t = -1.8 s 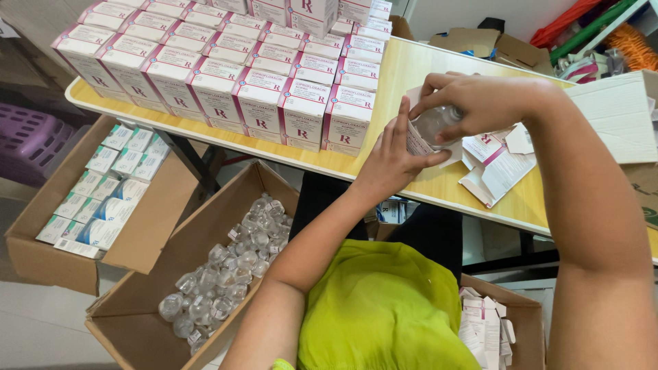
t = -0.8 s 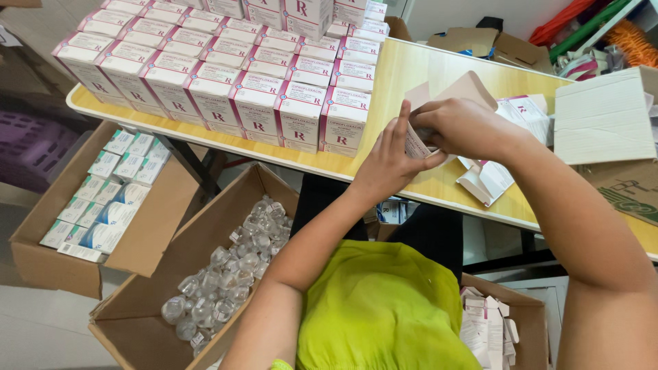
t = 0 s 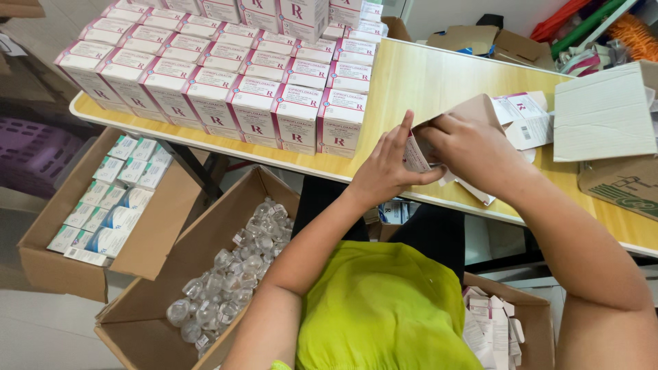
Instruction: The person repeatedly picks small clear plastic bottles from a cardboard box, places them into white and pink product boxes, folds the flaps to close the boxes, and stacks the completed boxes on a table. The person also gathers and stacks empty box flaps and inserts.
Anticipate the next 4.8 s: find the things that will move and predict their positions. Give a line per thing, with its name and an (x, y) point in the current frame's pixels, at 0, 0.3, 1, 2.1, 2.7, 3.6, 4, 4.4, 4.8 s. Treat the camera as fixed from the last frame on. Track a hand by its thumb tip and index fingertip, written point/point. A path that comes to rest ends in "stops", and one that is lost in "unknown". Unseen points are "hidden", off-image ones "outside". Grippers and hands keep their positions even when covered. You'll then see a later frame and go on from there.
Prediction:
white and pink product box: (432, 146) (434, 149) (434, 154) (433, 148) (435, 147) (432, 140) (422, 142) (416, 148) (425, 139)
small clear plastic bottle: hidden hidden (434, 153) (425, 145) (431, 145) (423, 141) hidden hidden hidden
left hand: (417, 166)/(444, 169) (420, 170)/(443, 175) (418, 171)/(444, 176) (418, 175)/(437, 170) (417, 173)/(443, 170) (437, 172)/(411, 115) (432, 150)/(409, 114) (434, 163)/(403, 121) (435, 164)/(406, 125)
right hand: (439, 157)/(423, 134) (446, 164)/(422, 139) (464, 166)/(443, 140) (477, 165)/(434, 152) (473, 176)/(439, 159) (488, 128)/(506, 87) (430, 137)/(425, 116) (420, 147)/(411, 133) (416, 162)/(421, 128)

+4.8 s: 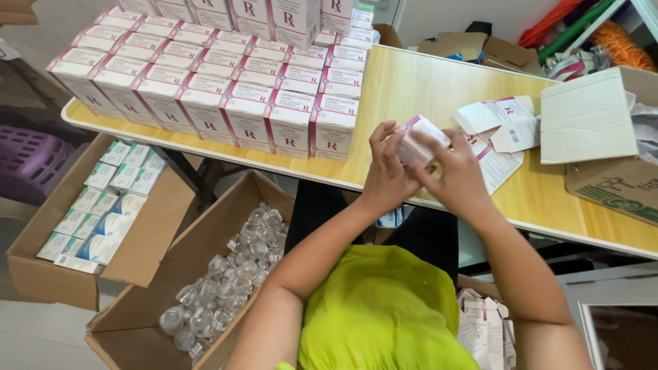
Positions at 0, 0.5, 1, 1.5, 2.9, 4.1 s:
white and pink product box: (419, 144) (363, 15) (355, 11) (348, 23) stops
left hand: (430, 168)/(401, 130) (427, 156)/(393, 124) (428, 153)/(403, 121) (377, 192)/(373, 173) (199, 317)/(190, 320) (259, 242)/(252, 233)
right hand: (411, 166)/(416, 133) (367, 20)/outside (362, 12)/outside (333, 77)/(339, 44) (230, 308)/(224, 299) (223, 255)/(240, 234)

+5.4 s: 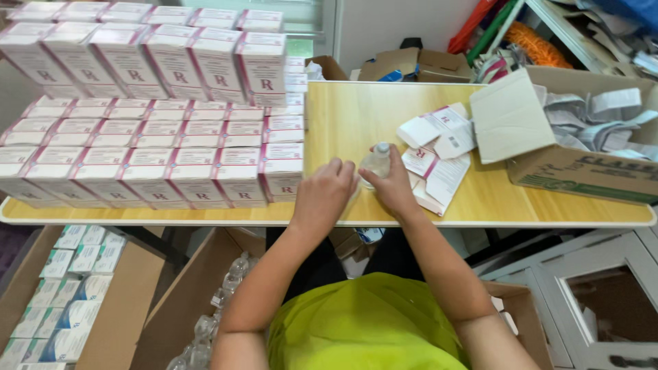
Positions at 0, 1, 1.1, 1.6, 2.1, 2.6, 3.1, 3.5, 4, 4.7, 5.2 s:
white and pink product box: (437, 128) (465, 103) (463, 114) (440, 141) (435, 146) (434, 157) (429, 154) (431, 158) (439, 163) (423, 159) (425, 171)
left hand: (358, 177)/(346, 173) (428, 190)/(402, 120) (446, 189)/(422, 112) (436, 188)/(407, 113) (429, 183)/(412, 129) (424, 182)/(436, 140) (427, 183)/(434, 135) (421, 180)/(440, 147) (438, 192)/(428, 135) (424, 169)/(412, 126) (426, 179)/(413, 137)
right hand: (358, 170)/(372, 149) (515, 84)/(494, 93) (509, 99)/(491, 103) (468, 127)/(485, 81) (454, 140)/(527, 101) (442, 152)/(446, 135) (448, 136)/(448, 126) (464, 161)/(453, 153) (461, 147)/(452, 139) (439, 149)/(442, 130) (452, 138)/(450, 127)

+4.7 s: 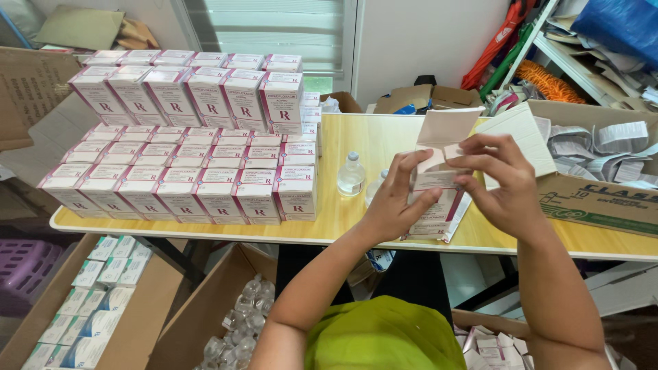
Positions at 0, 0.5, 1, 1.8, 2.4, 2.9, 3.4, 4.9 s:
small clear plastic bottle: (377, 187) (377, 187) (377, 187) (377, 187) (377, 187) (383, 188) (378, 192) (448, 201)
white and pink product box: (437, 185) (438, 197) (429, 200) (529, 184) (515, 197) stops
printed paper leaflet: hidden hidden hidden hidden hidden (593, 156) (542, 118) (437, 203)
left hand: (438, 194)/(426, 151) (440, 205)/(427, 162) (433, 204)/(426, 164) (434, 215)/(414, 166) (414, 206)/(398, 171) (387, 207)/(379, 169) (378, 210)/(371, 169) (400, 188)/(391, 158)
right hand: (453, 176)/(457, 156) (466, 165)/(464, 153) (467, 205)/(453, 184) (512, 197)/(562, 163) (605, 152)/(630, 145) (596, 162)/(589, 157) (563, 121)/(562, 116) (434, 222)/(457, 190)

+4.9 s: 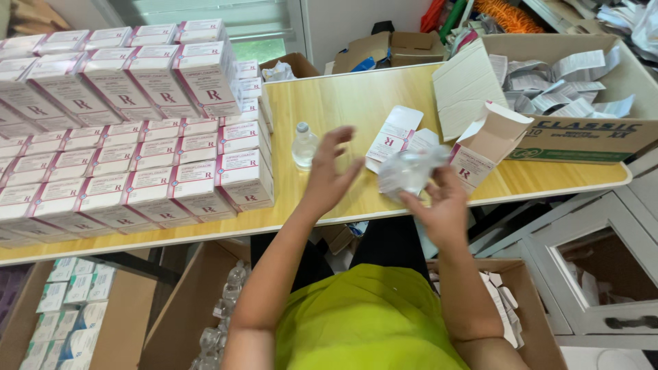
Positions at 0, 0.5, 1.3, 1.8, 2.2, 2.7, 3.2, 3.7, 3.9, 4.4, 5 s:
small clear plastic bottle: (411, 172) (501, 173) (400, 154) (386, 171) (363, 164) (358, 167) (360, 162) (367, 159) (367, 162) (359, 170) hidden
white and pink product box: (481, 152) (498, 139) (373, 161) (364, 168) (357, 168) (354, 171) (354, 167) (354, 167) (356, 169) (354, 173) (362, 186)
printed paper leaflet: (403, 173) (478, 180) (388, 161) (375, 157) (362, 153) (357, 178) (356, 175) (353, 170) (355, 172) (356, 180) hidden
left hand: (363, 161)/(351, 129) (471, 169)/(500, 121) (365, 196)/(349, 171) (370, 198)/(345, 169) (363, 192)/(334, 151) (361, 193)/(335, 151) (362, 191)/(334, 155) (364, 191)/(336, 156) (366, 190)/(336, 163) (364, 197)/(339, 156) (366, 214)/(354, 175)
right hand: (401, 193)/(422, 156) (495, 199)/(503, 157) (376, 174)/(409, 141) (366, 177)/(396, 159) (367, 186)/(367, 135) (357, 192)/(358, 133) (355, 185)/(365, 141) (357, 189)/(376, 126) (362, 188)/(386, 133) (373, 183)/(386, 156) (379, 190)/(367, 178)

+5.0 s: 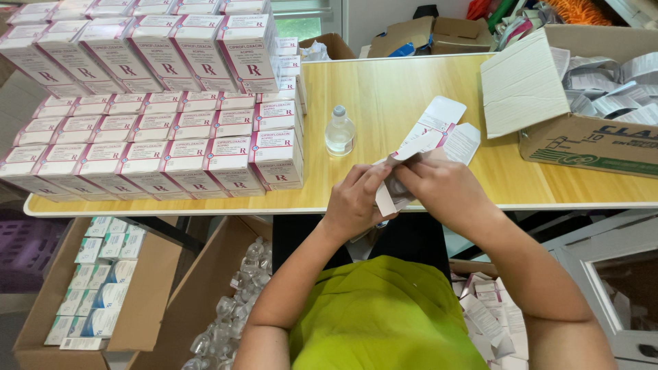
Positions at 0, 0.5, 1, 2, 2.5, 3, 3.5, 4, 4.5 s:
small clear plastic bottle: hidden hidden hidden (387, 181) (388, 168) (388, 155) hidden hidden hidden
white and pink product box: (396, 180) (398, 182) (395, 178) (392, 171) (384, 165) stops
left hand: (396, 209)/(388, 168) (396, 205)/(392, 172) (389, 209)/(380, 163) (391, 207)/(377, 158) (391, 195)/(367, 147) (388, 182)/(350, 133) (393, 186)/(384, 151) (394, 185)/(364, 146) (393, 184)/(367, 146)
right hand: (412, 185)/(401, 171) (416, 198)/(398, 181) (404, 198)/(390, 187) (414, 206)/(403, 201) (412, 185)/(385, 192) (413, 152)/(392, 146) (405, 160)/(401, 143) (410, 154)/(409, 138) (402, 177)/(398, 168)

